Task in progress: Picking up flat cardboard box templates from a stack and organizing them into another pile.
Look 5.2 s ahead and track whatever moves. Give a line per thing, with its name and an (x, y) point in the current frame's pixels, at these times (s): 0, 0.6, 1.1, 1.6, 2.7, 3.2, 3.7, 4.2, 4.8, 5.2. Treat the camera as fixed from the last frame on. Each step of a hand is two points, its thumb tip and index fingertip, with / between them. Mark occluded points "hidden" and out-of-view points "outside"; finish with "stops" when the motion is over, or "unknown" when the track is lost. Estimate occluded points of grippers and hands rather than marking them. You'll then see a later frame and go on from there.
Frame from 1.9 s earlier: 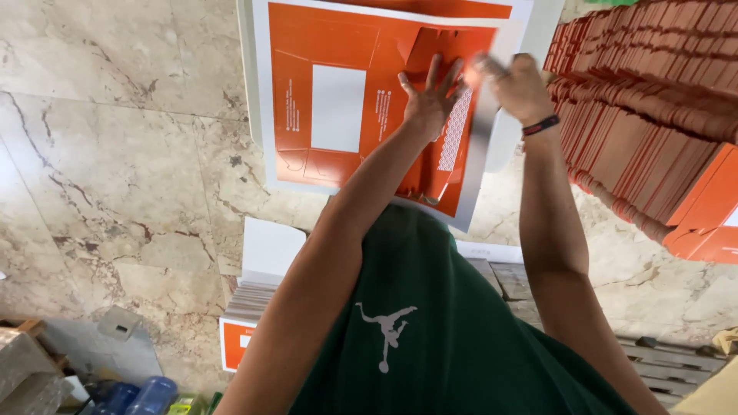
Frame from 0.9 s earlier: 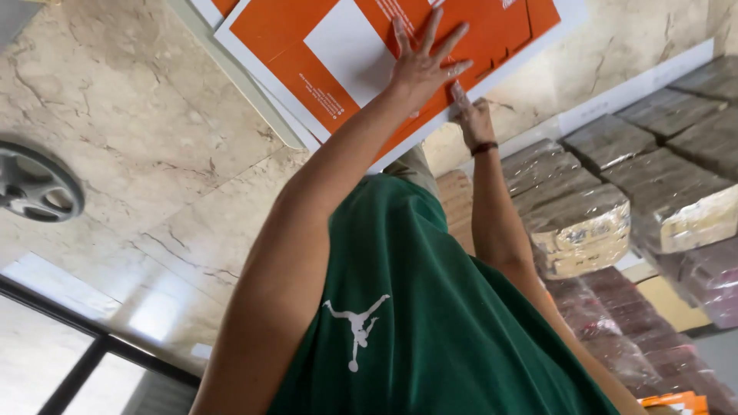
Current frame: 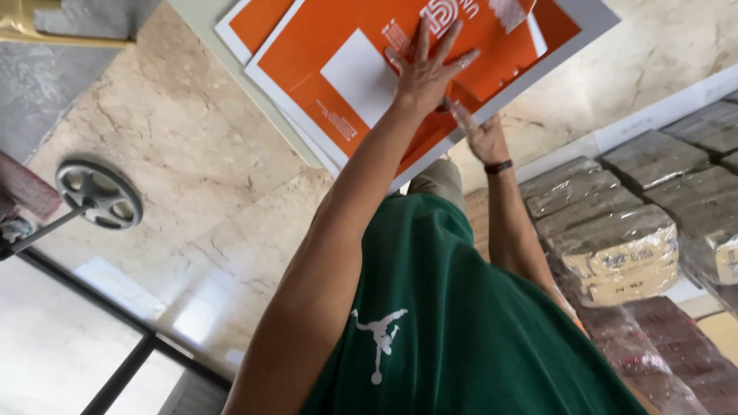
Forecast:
orange die-cut box template: (409, 48) (407, 53) (404, 76) (408, 73) (414, 40) (436, 93) (383, 78) (374, 77) (363, 75) (362, 75)
white-edged orange cardboard border: (415, 48) (418, 53) (404, 76) (408, 73) (414, 40) (436, 93) (382, 70) (374, 72) (362, 72) (356, 72)
left hand: (430, 87)/(477, 48) (442, 135)/(439, 60) (348, 140)/(390, 100) (341, 125)/(385, 79) (347, 20)/outside (373, 96)/(355, 79) (377, 164)/(375, 146) (439, 148)/(456, 158) (487, 106)/(483, 21) (470, 73)/(482, 2)
right hand: (458, 113)/(451, 101) (458, 143)/(468, 160) (384, 161)/(392, 185) (386, 171)/(385, 165) (409, 149)/(398, 150) (472, 177)/(486, 172) (528, 103)/(563, 101) (558, 122)/(535, 140) (478, 62)/(514, 73) (478, 63)/(508, 84)

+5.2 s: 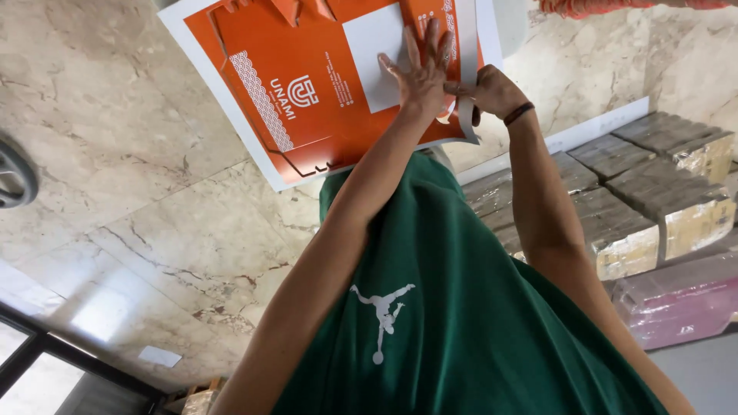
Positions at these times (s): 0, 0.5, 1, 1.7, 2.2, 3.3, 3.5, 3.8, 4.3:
orange die-cut box template: (334, 78) (338, 74) (353, 84) (353, 84) (351, 83) (358, 77) (359, 70) (363, 71) (377, 77)
white-edged orange cardboard border: (329, 75) (340, 73) (358, 81) (354, 82) (349, 84) (358, 75) (360, 63) (364, 73) (379, 75)
left hand: (432, 91)/(450, 32) (415, 127)/(435, 61) (419, 109)/(450, 53) (375, 136)/(385, 79) (358, 117)/(388, 72) (299, 144)/(258, 138) (302, 134)/(259, 131) (301, 131)/(261, 135) (290, 145)/(246, 141)
right hand: (443, 87)/(465, 110) (437, 119)/(430, 126) (443, 121)/(443, 150) (396, 133)/(391, 156) (384, 136)/(380, 142) (478, 63)/(507, 44) (453, 41)/(486, 21) (460, 31)/(485, 19) (487, 8)/outside

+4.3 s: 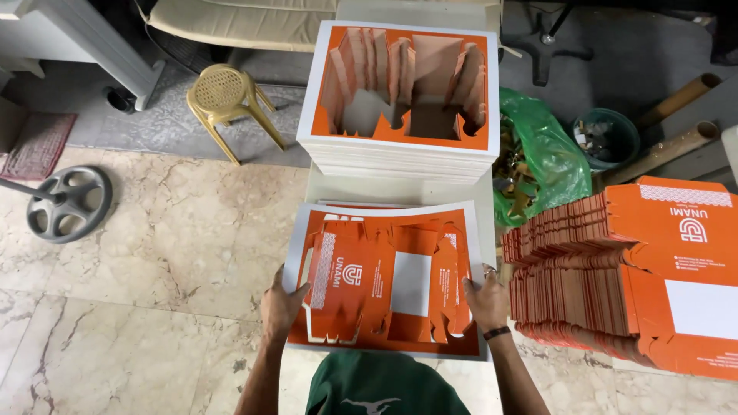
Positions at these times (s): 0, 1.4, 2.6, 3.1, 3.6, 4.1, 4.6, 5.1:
orange die-cut box template: (384, 281) (383, 281) (383, 281) (383, 281) (385, 278) (368, 299) (537, 277) outside
white-edged orange cardboard border: (386, 279) (381, 217) (404, 82) (406, 91) stops
left hand: (308, 283)/(283, 267) (280, 252)/(250, 237) (326, 155)/(331, 148) (335, 153)/(346, 110) (344, 286)/(320, 267) (300, 294)/(299, 277) (462, 212)/(464, 195) (673, 167)/(696, 157)
right hand: (462, 282)/(479, 276) (487, 246)/(512, 233) (450, 159)/(455, 148) (440, 153)/(440, 120) (429, 284)/(451, 268) (431, 295)/(442, 288) (620, 357)/(623, 355) outside

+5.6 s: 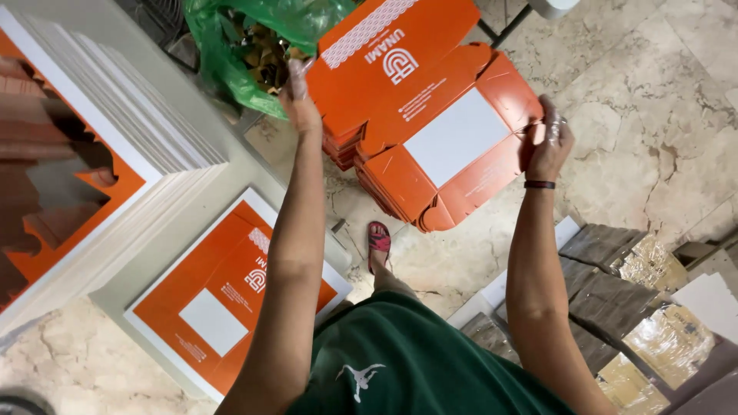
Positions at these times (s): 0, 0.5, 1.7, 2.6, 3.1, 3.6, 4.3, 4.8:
orange die-cut box template: (424, 106) (403, 139) stops
orange printed cardboard sheet: (239, 300) (239, 300) (255, 281) (254, 284) (239, 297) (239, 292) (259, 276) (287, 263)
left hand: (291, 68)/(311, 59) (271, 185)/(246, 167) (169, 297)/(147, 284) (151, 300)/(153, 292) (104, 335)/(112, 325) (159, 371)/(147, 357) (204, 368)/(191, 365) (170, 368)/(166, 359)
right hand: (553, 107)/(544, 97) (551, 174)/(557, 167) (337, 287)/(346, 278) (335, 287)/(344, 277) (337, 289)/(347, 280) (334, 291)/(345, 279) (354, 272)/(363, 262) (366, 278)/(371, 266)

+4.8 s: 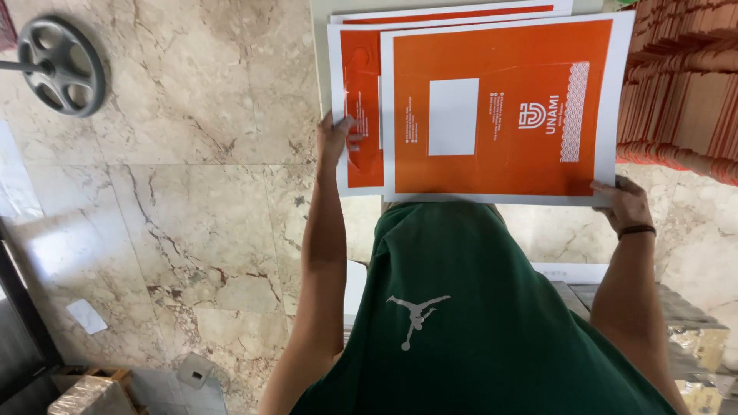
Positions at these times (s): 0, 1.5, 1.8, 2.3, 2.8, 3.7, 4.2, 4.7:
orange printed cardboard sheet: (498, 113) (485, 96) (474, 84) (470, 92) (485, 100) (482, 105) (471, 138) (466, 126)
bunch of orange printed cardboard sheets: (444, 104) (436, 96) (438, 89) (444, 81) (447, 85) (446, 75) (452, 71) (452, 71)
left hand: (349, 120)/(342, 109) (394, 189)/(359, 155) (370, 188)/(344, 151) (327, 133)/(325, 104) (347, 23)/(357, 11) (377, 27)/outside (498, 2)/outside (498, 26)/outside
right hand: (588, 187)/(595, 180) (564, 172)/(563, 163) (539, 159)/(548, 156) (530, 170)/(535, 168) (541, 176)/(546, 172) (543, 187)/(552, 181) (513, 221)/(512, 218) (524, 205)/(522, 209)

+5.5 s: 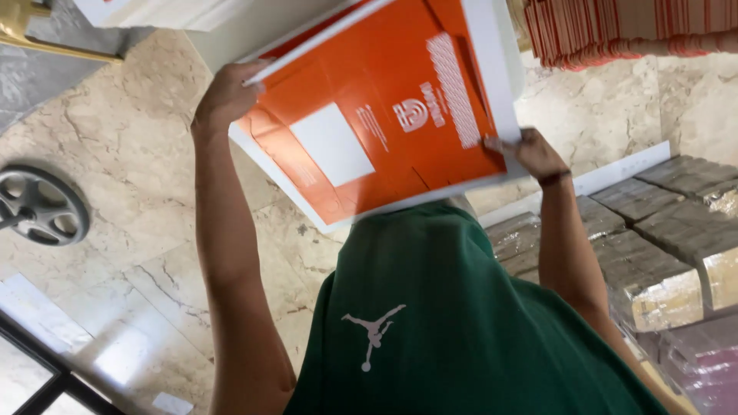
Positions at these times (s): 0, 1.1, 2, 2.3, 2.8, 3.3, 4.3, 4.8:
orange printed cardboard sheet: (375, 124) (371, 114) (378, 111) (377, 89) (377, 95) (368, 95) (371, 105) (368, 114)
left hand: (257, 84)/(270, 58) (428, 132)/(425, 62) (404, 98)/(392, 72) (409, 157)/(412, 114) (398, 165)/(398, 129) (375, 137)/(426, 122) (362, 122)/(400, 103) (308, 160)/(350, 132)
right hand: (486, 142)/(484, 138) (470, 31)/(475, 47) (497, 91)/(504, 113) (544, 167)/(511, 186) (424, 169)/(426, 141) (408, 142)/(420, 164) (407, 153)/(408, 176) (349, 194)/(370, 216)

